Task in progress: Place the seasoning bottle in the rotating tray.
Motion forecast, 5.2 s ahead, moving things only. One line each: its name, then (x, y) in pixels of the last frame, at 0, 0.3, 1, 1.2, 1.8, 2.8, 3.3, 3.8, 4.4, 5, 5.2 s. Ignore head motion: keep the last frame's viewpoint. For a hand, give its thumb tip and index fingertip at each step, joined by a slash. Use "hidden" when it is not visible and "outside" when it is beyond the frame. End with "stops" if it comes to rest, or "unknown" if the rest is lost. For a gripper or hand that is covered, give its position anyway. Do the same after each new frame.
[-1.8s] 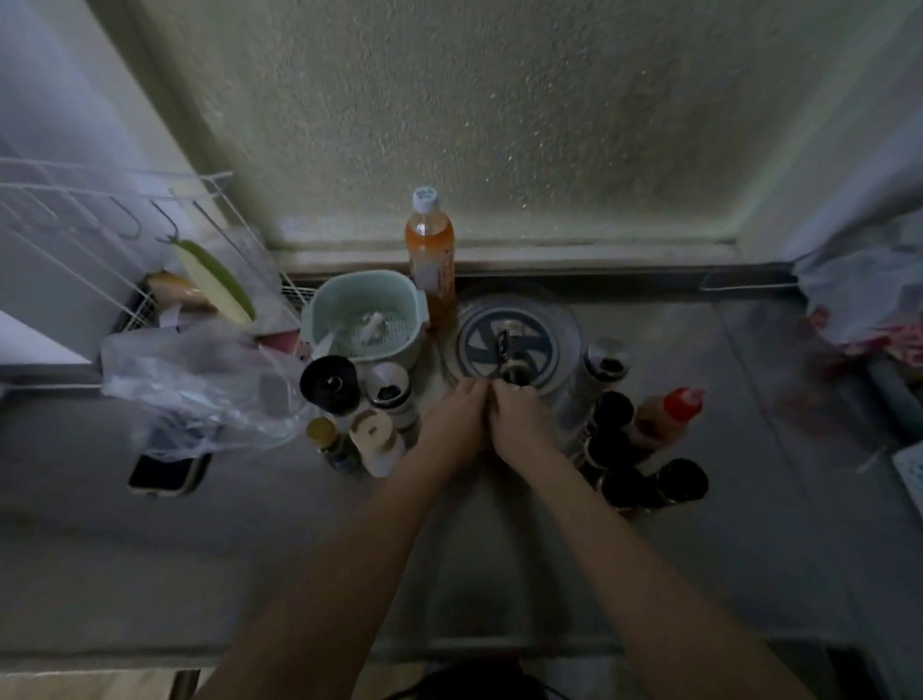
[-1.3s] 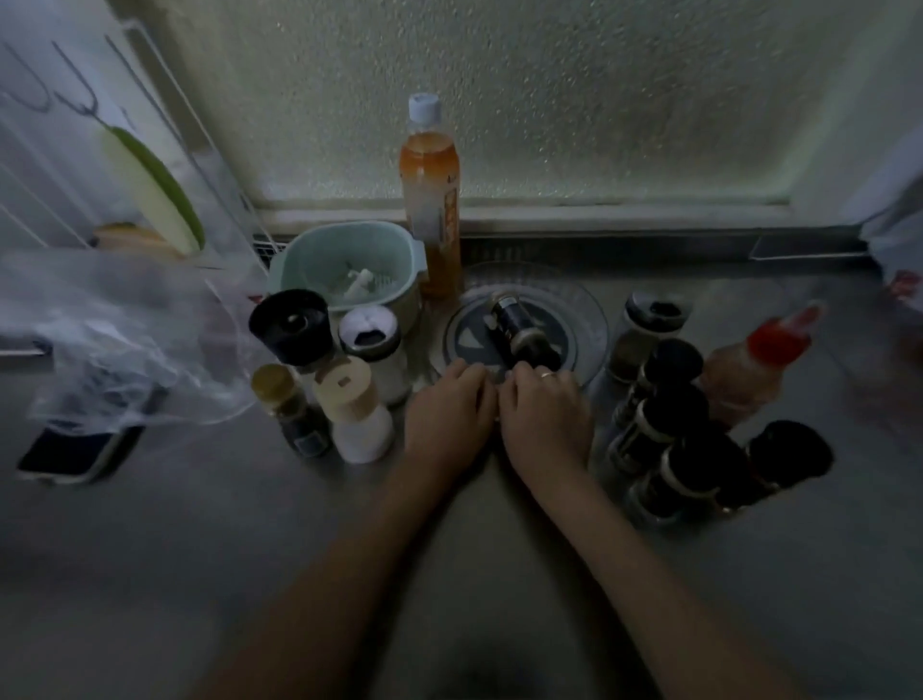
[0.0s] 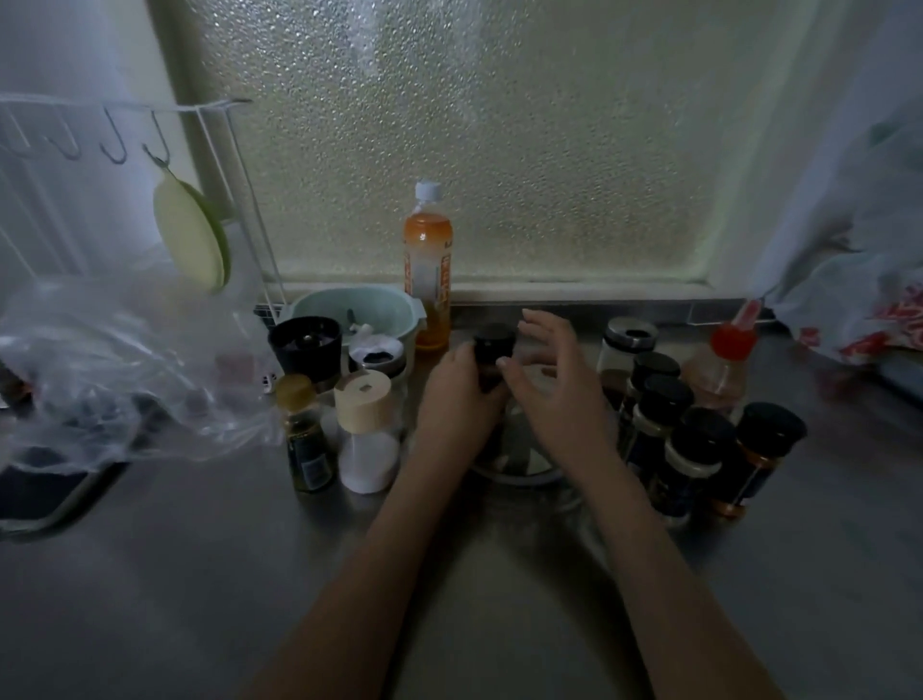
black-capped spice jar with dark red label: (492, 368) (504, 367) (514, 384) (532, 365) stops
black-capped jar of pale seasoning: (687, 465) (688, 459) (693, 445) (694, 450) (557, 424) stops
black-capped jar of orange spice: (753, 459) (753, 459) (753, 459) (753, 459) (753, 459) (604, 419) (620, 444) stops
black-capped spice jar with dark label: (653, 426) (653, 426) (653, 426) (653, 426) (653, 426) (653, 426) (673, 421) (640, 400) (600, 351) stops
black-capped spice jar with dark label: (645, 378) (645, 378) (645, 378) (645, 378) (645, 378) (645, 378) (645, 378) (645, 378) (645, 378) (686, 366) (658, 367)
salt grinder with beige cap: (366, 432) (366, 432) (366, 432) (366, 432) (353, 446) (523, 445) stops
small dark bottle with yellow cap: (304, 434) (304, 434) (304, 434) (304, 434) (304, 434) (304, 434) (311, 457) (434, 366) (465, 394) (491, 350) (491, 350)
left hand: (508, 372)/(496, 358) (522, 385)/(503, 364) (524, 405)/(498, 358) (490, 385)/(484, 341) (395, 396)/(403, 357) (459, 364)/(432, 307) (317, 389)/(262, 338) (431, 347)/(418, 315) (434, 361)/(436, 307) (417, 361)/(371, 324) (416, 364)/(368, 325)
right hand: (499, 357)/(518, 312) (632, 337)/(636, 318) (668, 431)/(731, 387) (662, 412)/(724, 378) (676, 398)/(741, 358) (576, 405)/(603, 361) (653, 424)/(715, 383) (618, 396)/(652, 356) (688, 400)/(710, 365) (657, 360)/(712, 320) (637, 361)/(677, 324)

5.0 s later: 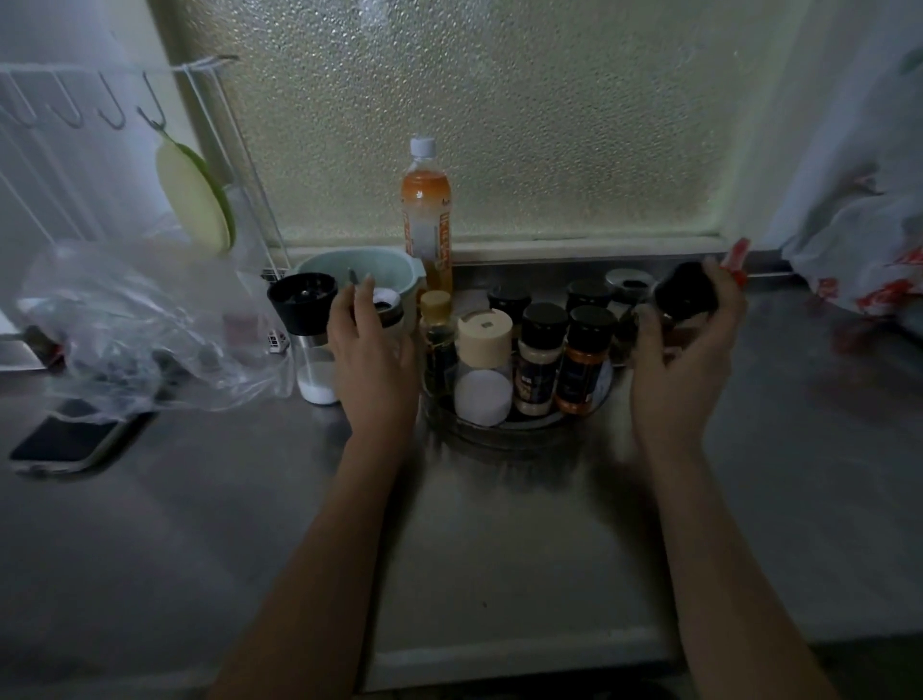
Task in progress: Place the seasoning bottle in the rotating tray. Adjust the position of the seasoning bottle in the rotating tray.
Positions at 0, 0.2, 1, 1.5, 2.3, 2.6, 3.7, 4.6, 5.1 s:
black-capped spice jar with dark label: (587, 296) (587, 296) hidden hidden hidden hidden (557, 360) (557, 318) (557, 318)
black-capped spice jar with dark label: (672, 310) (645, 313) (594, 328) (595, 323) (588, 320) (588, 320) (588, 320) (481, 402) (591, 333)
steel-lidded glass shaker of white seasoning: (385, 326) (385, 327) (378, 305) (435, 314) (501, 269) stops
left hand: (412, 316)/(367, 281) (411, 319)/(363, 281) (416, 307)/(370, 285) (458, 331)/(432, 295) (363, 335)/(341, 297) (430, 326)/(412, 310) (428, 352)/(422, 338) (423, 350)/(420, 334) (384, 338)/(369, 311)
right hand: (646, 307)/(703, 265) (628, 310)/(669, 271) (610, 315)/(598, 297) (609, 321)/(601, 300) (670, 312)/(680, 274) (595, 328)/(579, 334) (549, 324)/(585, 311) (469, 427)/(479, 381) (569, 341)/(594, 322)

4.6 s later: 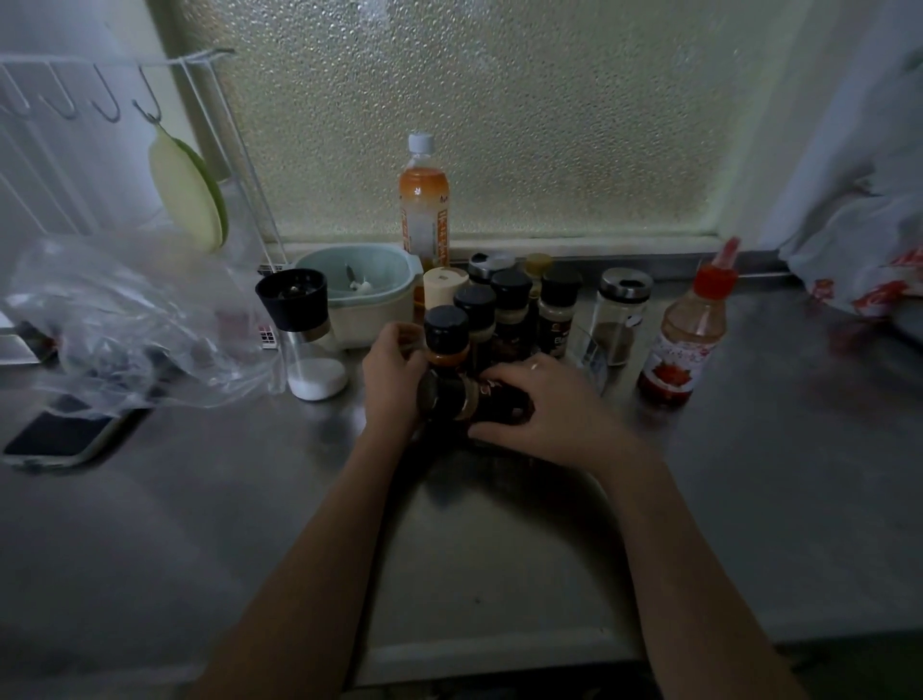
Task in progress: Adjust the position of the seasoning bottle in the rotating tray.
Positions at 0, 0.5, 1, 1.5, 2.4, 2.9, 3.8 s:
black-capped spice jar with dark label: (476, 400) (587, 332) (587, 331) (587, 330) (590, 334) (583, 335) (594, 295)
glass salt grinder with wide black top: (304, 333) (304, 333) (306, 328) (335, 275) (410, 297) (438, 316) (445, 309)
left hand: (420, 347)/(417, 332) (380, 334)/(366, 307) (340, 334)/(291, 321) (383, 278)/(321, 259) (443, 306)/(419, 274) (459, 327)/(448, 284) (454, 343)/(443, 317)
right hand: (465, 424)/(475, 379) (565, 339)/(590, 321) (564, 361)/(580, 326) (563, 364)/(591, 314) (560, 363)/(594, 322) (569, 372)/(586, 324) (647, 332)/(707, 324)

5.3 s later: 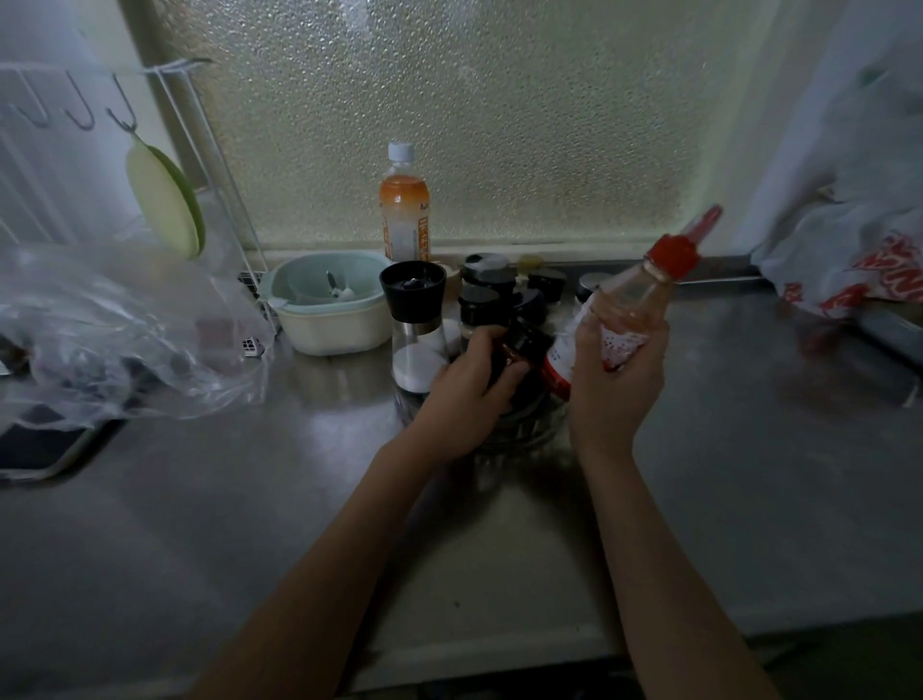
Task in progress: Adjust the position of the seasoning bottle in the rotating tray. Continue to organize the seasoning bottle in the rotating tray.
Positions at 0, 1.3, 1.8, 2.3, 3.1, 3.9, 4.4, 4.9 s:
clear round rotating tray: (486, 403) (486, 403) (486, 403) (486, 403) (486, 403) (488, 420) (481, 428) (481, 428)
black-capped jar of orange spice: (515, 354) (467, 353) (452, 351) (430, 352) (418, 350) (414, 401) stops
chili sauce bottle with red nozzle: (617, 318) (546, 346) (528, 338) stops
steel-lidded glass shaker of brown pepper: (591, 292) (591, 292) (597, 309) (648, 299) (473, 371) (474, 417) (474, 417) (487, 409)
left hand: (523, 360)/(510, 331) (488, 363)/(450, 306) (471, 364)/(438, 308) (455, 348)/(417, 304) (435, 331)/(414, 302) (406, 310)/(407, 295) (381, 293)/(416, 291) (420, 333)/(432, 305)
right hand: (593, 317)/(622, 308) (550, 334)/(571, 288) (568, 327)/(597, 322) (607, 303)/(674, 276) (451, 387)/(492, 338) (495, 464)/(497, 471) (639, 299)/(607, 325) (465, 367)/(483, 350)

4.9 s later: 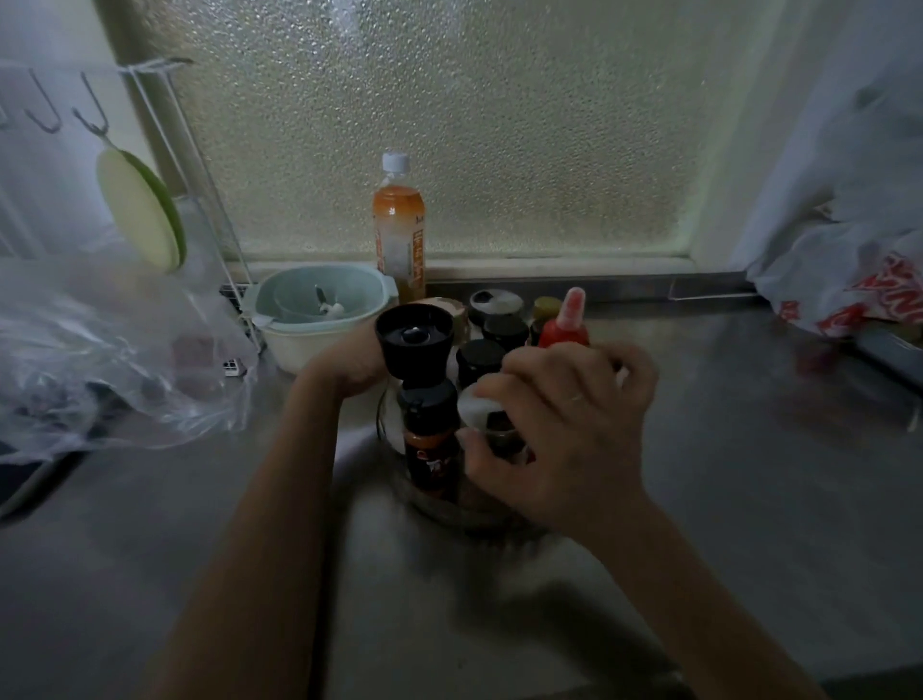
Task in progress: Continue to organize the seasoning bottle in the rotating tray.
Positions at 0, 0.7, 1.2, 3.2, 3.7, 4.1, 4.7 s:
black-capped jar of orange spice: (430, 436) (430, 436) (430, 436) (393, 427) (424, 435) stops
salt grinder with beige cap: (444, 320) (323, 325) (337, 324) (340, 329) (317, 304) (331, 293) (318, 297)
small dark bottle with yellow cap: (545, 315) (545, 315) (545, 315) (545, 315) (545, 315) (554, 319) (701, 419)
steel-lidded glass shaker of brown pepper: (490, 440) (524, 331) (442, 266) (450, 313) stops
left hand: (416, 354)/(428, 323) (349, 301)/(311, 292) (365, 307)/(333, 305) (369, 311)/(341, 310) (350, 282)/(324, 279) (365, 275)/(332, 259) (356, 267)/(319, 256)
right hand: (472, 401)/(489, 379) (507, 271)/(533, 241) (412, 249)/(417, 222) (354, 437)/(379, 373) (606, 241)/(602, 238) (554, 303)/(558, 291) (725, 352)/(759, 324)

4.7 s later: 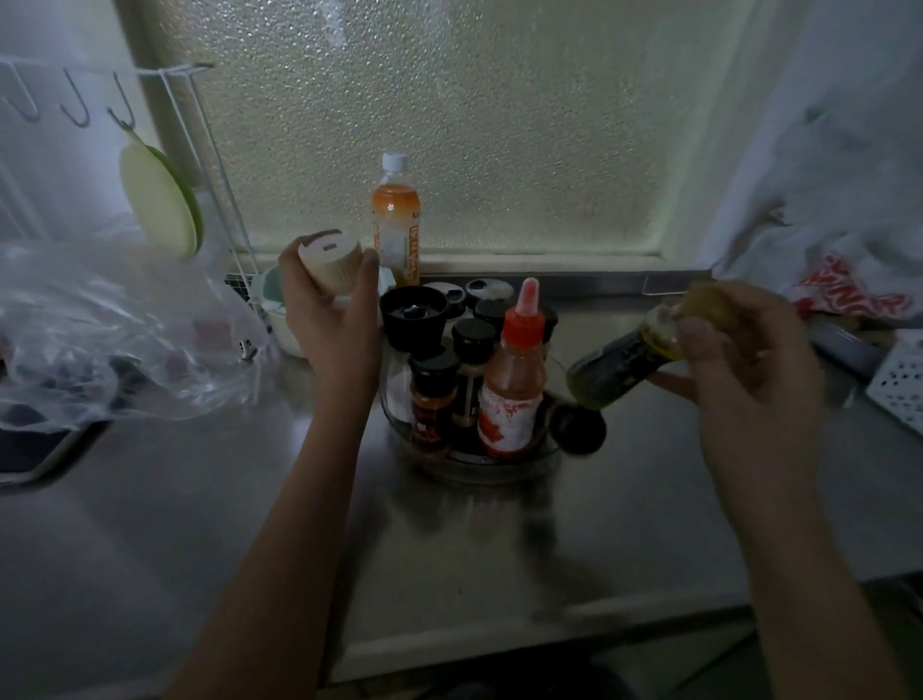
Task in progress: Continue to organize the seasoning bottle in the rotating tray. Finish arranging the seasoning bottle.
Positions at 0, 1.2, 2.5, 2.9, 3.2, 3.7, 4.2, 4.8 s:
black-capped spice jar with dark label: (570, 426) (570, 426) (570, 426) (570, 426) (570, 426) (563, 424) (567, 391) (511, 384)
salt grinder with beige cap: (336, 277) (347, 266) (592, 290) (532, 317) (547, 321) stops
small dark bottle with yellow cap: (645, 351) (516, 366) (462, 414) stops
chili sauce bottle with red nozzle: (513, 382) (513, 382) (513, 382) (513, 382) (513, 382) (513, 382) (517, 383) (467, 337)
left hand: (369, 252)/(336, 242) (383, 249)/(348, 234) (388, 343)/(408, 329) unknown
right hand: (675, 321)/(698, 295) (515, 332)/(553, 303) (558, 308)/(580, 281) (527, 344)/(526, 324) (565, 331)/(564, 307) (557, 458)/(538, 402) (541, 399)/(549, 368) (495, 390)/(516, 349)

